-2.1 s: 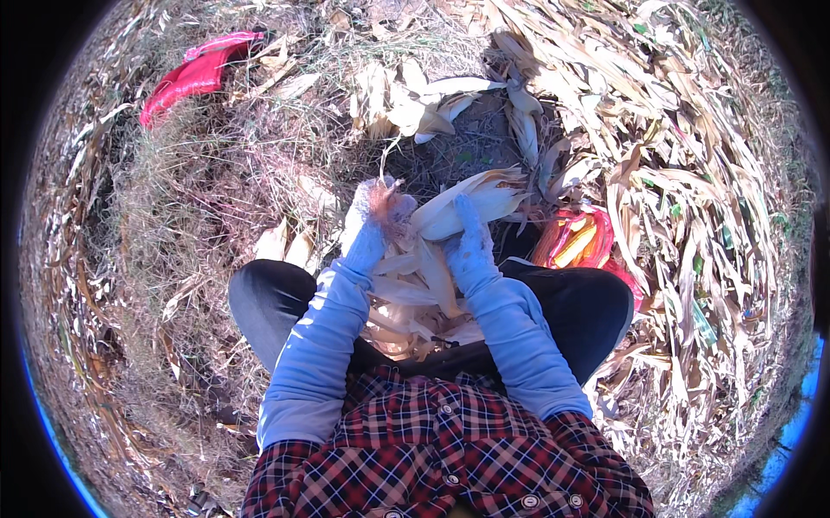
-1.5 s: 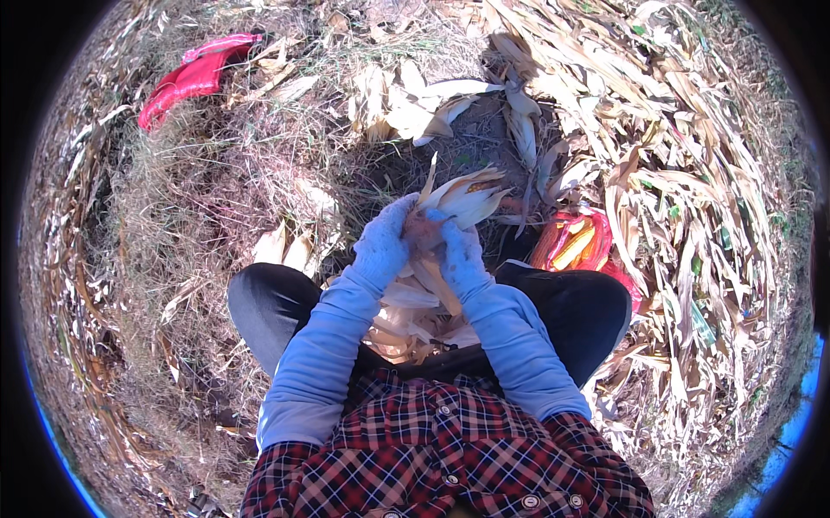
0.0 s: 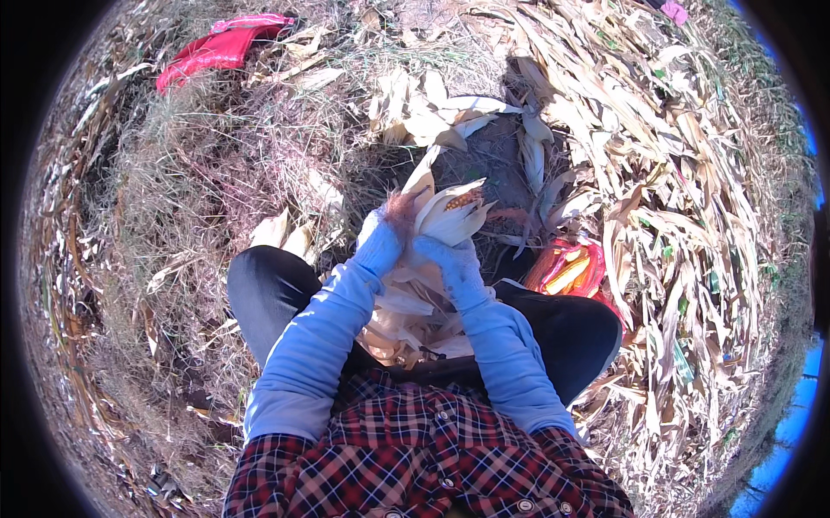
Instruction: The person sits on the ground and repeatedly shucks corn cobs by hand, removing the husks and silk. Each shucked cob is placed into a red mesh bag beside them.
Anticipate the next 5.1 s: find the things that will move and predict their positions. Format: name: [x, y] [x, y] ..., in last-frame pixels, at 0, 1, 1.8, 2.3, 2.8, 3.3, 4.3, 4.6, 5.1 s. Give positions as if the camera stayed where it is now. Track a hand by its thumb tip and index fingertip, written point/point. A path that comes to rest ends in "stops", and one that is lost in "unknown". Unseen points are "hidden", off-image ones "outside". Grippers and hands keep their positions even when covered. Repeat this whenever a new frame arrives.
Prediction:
short yellow corn cob: [447, 215] [460, 226] [464, 224] [457, 231] [449, 235] [488, 219] [373, 214] [376, 207] [402, 203]
corn husk bundle with stem: hidden hidden hidden hidden hidden hidden [443, 226] [446, 245] [458, 224]
tuft of reddish corn silk: [399, 211] [390, 213] [436, 242] [417, 230] [400, 220] hidden hidden hidden hidden
left hand: [409, 213]/[416, 192] [390, 200]/[408, 202] [447, 244]/[430, 211] [415, 228]/[413, 202] [395, 211]/[415, 202] [411, 273]/[402, 235] [371, 203]/[380, 199] [368, 190]/[367, 180] [403, 199]/[387, 175]
right hand: [420, 241]/[429, 216] [466, 221]/[453, 210] [465, 220]/[463, 207] [457, 223]/[446, 210] [427, 252]/[442, 224] [513, 210]/[480, 203] [463, 216]/[423, 219] [481, 219]/[411, 231] [424, 233]/[423, 215]

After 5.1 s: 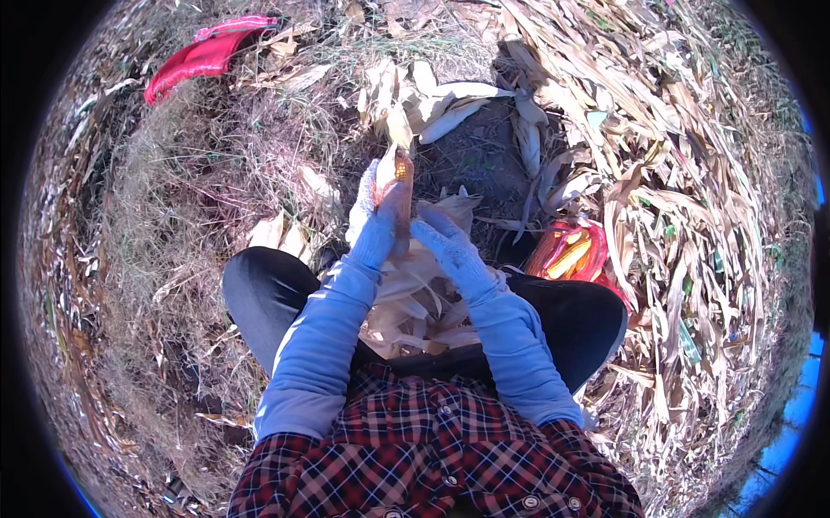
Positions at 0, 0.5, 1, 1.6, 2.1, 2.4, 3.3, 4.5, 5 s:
short yellow corn cob: [396, 194] [421, 204] [448, 212] [419, 226] [421, 215] [461, 210] [462, 212] [653, 208] [585, 291]
left hand: [397, 191]/[379, 167] [399, 203]/[395, 192] [398, 200]/[403, 206] [410, 197]/[427, 195] [391, 197]/[399, 197] [423, 208]/[429, 214] [454, 268]/[440, 252] [429, 316]/[449, 270] [419, 297]/[438, 252]
right hand: [419, 223]/[418, 205] [410, 232]/[407, 211] [432, 223]/[439, 209] [421, 256]/[405, 228] [400, 240]/[411, 217] [452, 211]/[452, 199] [452, 208]/[464, 195] [662, 224]/[618, 171] [588, 280]/[578, 281]

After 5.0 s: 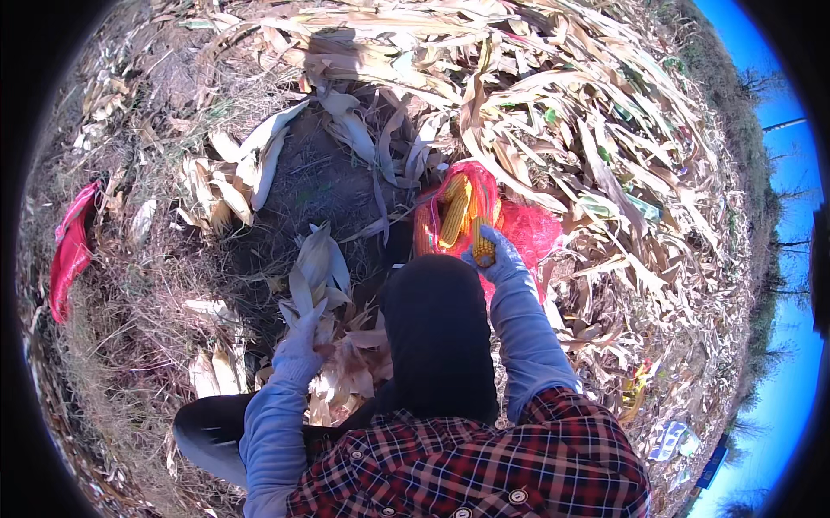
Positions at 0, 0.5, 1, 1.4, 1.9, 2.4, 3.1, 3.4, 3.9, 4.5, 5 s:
short yellow corn cob: [481, 242] [462, 222] [451, 231] stops
long corn cob with reddish silk: [353, 135] [353, 135] [353, 135] [353, 135] [353, 135] [362, 135] [363, 136] [348, 127] [249, 208] [203, 328] [207, 307]
left hand: [330, 356]/[318, 307] [336, 351]/[327, 308] [336, 347]/[329, 311] [341, 362]/[328, 323] [292, 346]/[278, 308] [272, 333]/[262, 293] [265, 320]/[257, 282] [265, 329]/[253, 290] [253, 339]/[239, 318] [205, 325]/[215, 307] [219, 315]/[239, 295]
right hand: [482, 225]/[476, 230] [451, 230]/[480, 219] [450, 219]/[463, 203] [404, 142]/[413, 137] [359, 149]/[364, 141] [377, 151]/[387, 142] [361, 161]/[376, 157] [351, 149]/[366, 147] [290, 222]/[269, 221] [318, 388]/[301, 349] [248, 303]/[239, 299]

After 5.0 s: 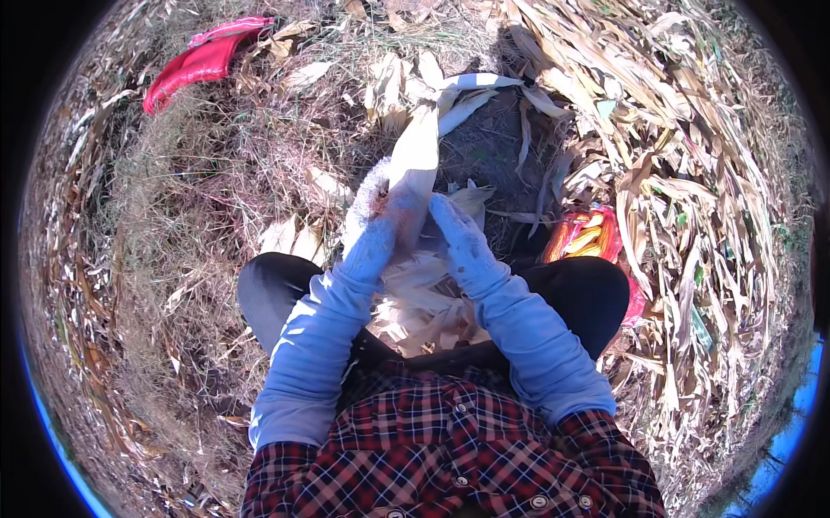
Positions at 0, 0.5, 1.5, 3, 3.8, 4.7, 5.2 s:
long corn cob with reddish silk: [412, 179] [427, 180] [491, 221] [479, 185] [448, 205] [478, 213] [485, 209]
left hand: [408, 193]/[425, 191] [409, 207]/[408, 186] [398, 211]/[402, 209] [465, 282]/[463, 270] [447, 214]/[448, 194] [459, 235]/[457, 197] [446, 226]/[444, 196]
right hand: [438, 203]/[419, 194] [451, 194]/[420, 189] [582, 170]/[542, 166] [472, 188]/[472, 177] [467, 192]/[439, 188] [517, 171]/[495, 157] [526, 176]/[507, 160]

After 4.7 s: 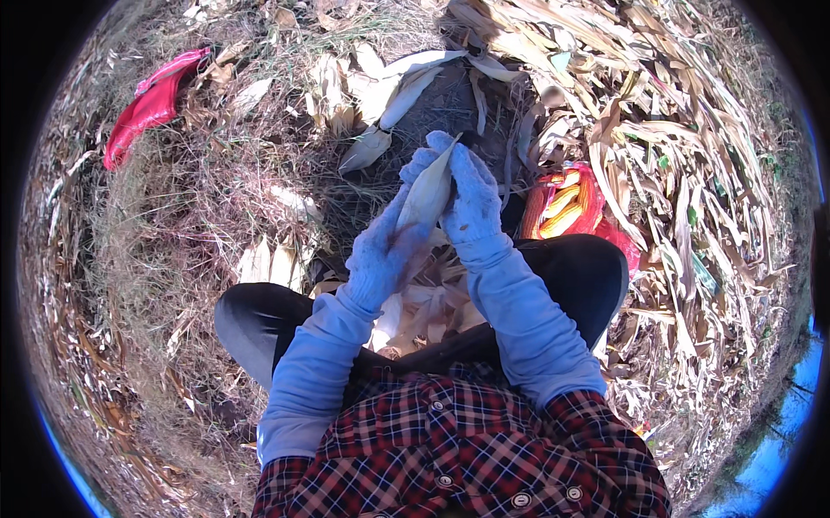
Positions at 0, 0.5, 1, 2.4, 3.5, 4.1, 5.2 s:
long corn cob with reddish silk: [425, 202] [431, 197] [430, 172] [436, 204] [439, 196] [421, 204] [419, 195]
broad pale husk leaf: [429, 189] [418, 191] [380, 189] [402, 224] [207, 250] [266, 271] hidden
left hand: [414, 228]/[406, 188] [397, 223]/[390, 191] [358, 229]/[365, 207] [401, 241]/[388, 194] [209, 286]/[210, 282] [279, 286]/[251, 281] [374, 234]/[375, 214]
right hand: [459, 148]/[435, 139] [470, 151]/[448, 138] [455, 168]/[412, 150] [430, 173]/[427, 171] [441, 160]/[423, 162] [437, 166]/[402, 175] [459, 171]/[412, 159]

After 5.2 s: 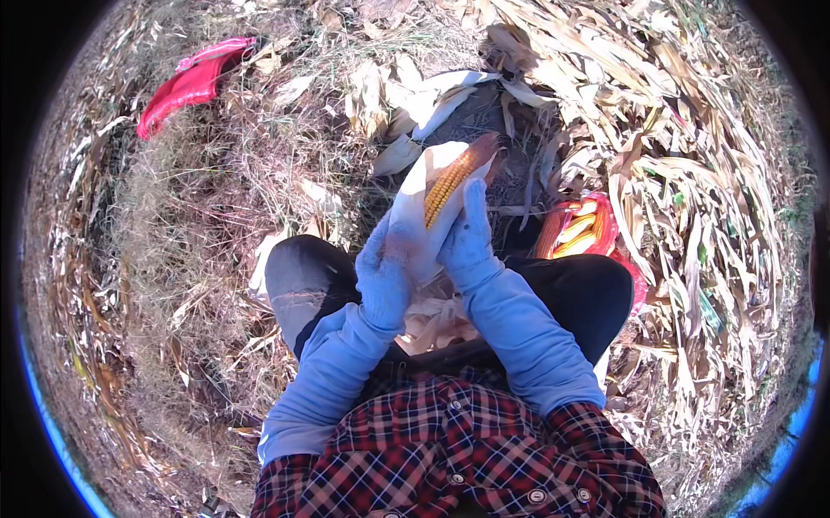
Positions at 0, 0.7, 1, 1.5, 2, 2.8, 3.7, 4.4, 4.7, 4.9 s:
long corn cob with reddish silk: [444, 201] [456, 197] [446, 204] [462, 204] [463, 209] [466, 201] [439, 208] [412, 238] [403, 234] [401, 233]
left hand: [397, 231]/[400, 214] [421, 235]/[411, 203] [391, 214]/[402, 211] [361, 214]/[384, 213] [395, 232]/[399, 230] [436, 267]/[441, 262] [442, 265]/[439, 271] [377, 198]/[383, 191] [357, 212]/[370, 203] [353, 200]/[360, 189]
right hand: [483, 182]/[441, 167] [445, 206]/[433, 175] [440, 214]/[425, 180] [488, 172]/[471, 168] [481, 170]/[470, 175] [464, 174]/[464, 171] [408, 212]/[442, 171] [390, 247]/[395, 225] [403, 227]/[389, 226] [402, 232]/[394, 230]

